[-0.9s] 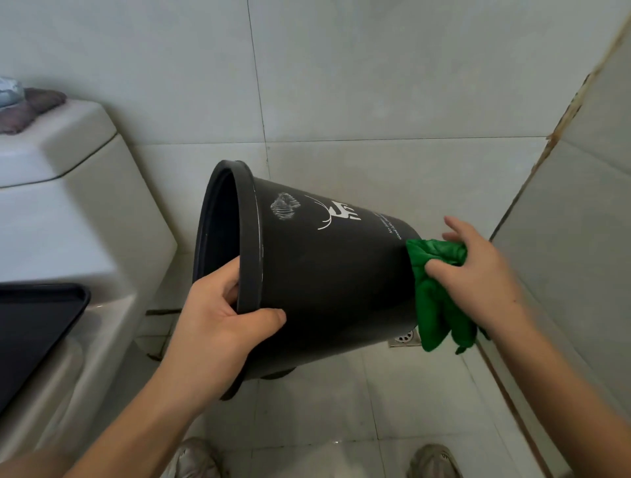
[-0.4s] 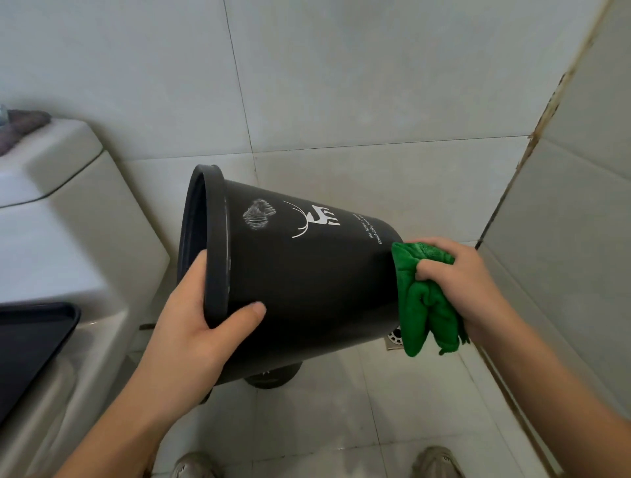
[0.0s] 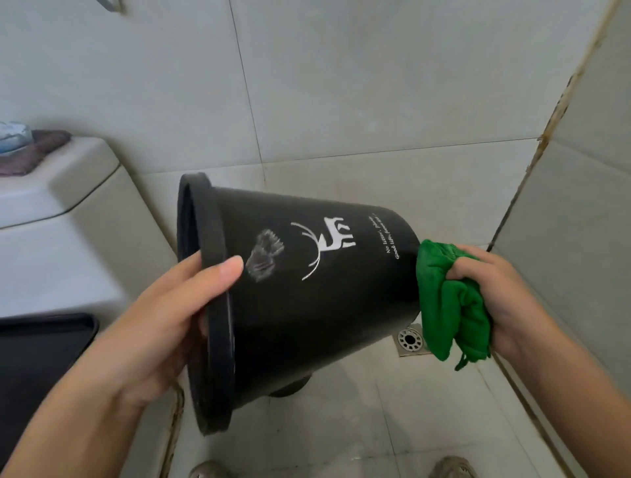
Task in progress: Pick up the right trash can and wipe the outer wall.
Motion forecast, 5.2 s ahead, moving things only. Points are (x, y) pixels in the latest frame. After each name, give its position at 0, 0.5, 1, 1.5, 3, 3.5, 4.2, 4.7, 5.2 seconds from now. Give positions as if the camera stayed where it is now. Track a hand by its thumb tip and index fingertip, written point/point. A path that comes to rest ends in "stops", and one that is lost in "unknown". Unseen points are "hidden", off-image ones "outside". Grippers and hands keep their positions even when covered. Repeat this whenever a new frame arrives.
black trash can with deer logo: (301, 291) (310, 299) (318, 320) (300, 326) (322, 323) (308, 317) (302, 317) (315, 316) (316, 318)
green rag: (451, 301) (430, 324) (418, 275) (332, 330) (323, 357) (361, 320) (415, 297) (372, 334) (350, 337)
left hand: (264, 298)/(279, 262) (290, 309)/(294, 273) (299, 364)/(327, 310) (327, 384)/(348, 318) (307, 382)/(340, 311) (307, 386)/(341, 314) (265, 400)/(302, 318) (276, 402)/(314, 334) (318, 395)/(349, 360)
right hand: (443, 279)/(424, 259) (423, 300)/(412, 281) (417, 266)/(416, 235) (333, 321)/(318, 287) (329, 347)/(306, 340) (364, 297)/(345, 272) (417, 266)/(406, 245) (367, 318)/(352, 287) (351, 321)/(335, 289)

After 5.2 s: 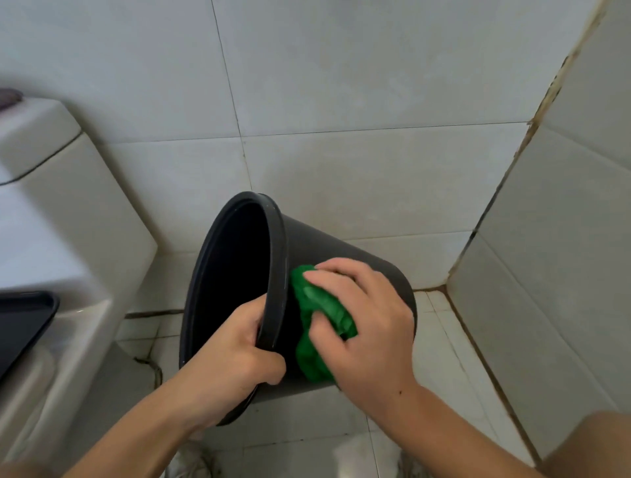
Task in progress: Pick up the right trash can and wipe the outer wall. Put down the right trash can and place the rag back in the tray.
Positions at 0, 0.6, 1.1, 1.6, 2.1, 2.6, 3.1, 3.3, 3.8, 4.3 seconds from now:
black trash can with deer logo: (286, 301) (321, 286) (343, 279) (356, 300) stops
green rag: (318, 320) (418, 294) (451, 317) (433, 329) (410, 318) (223, 243) outside outside outside outside
left hand: (282, 380)/(314, 344) (328, 299)/(340, 274) (356, 320)/(372, 306) (359, 342)/(374, 331) (378, 295)/(380, 282) (197, 252)/(195, 207) outside outside outside outside
right hand: (320, 304)/(305, 270) (423, 262)/(413, 240) (451, 285)/(446, 268) (428, 298)/(423, 279) (411, 292)/(413, 270) (235, 213)/(241, 188) outside outside outside (11, 344)/outside

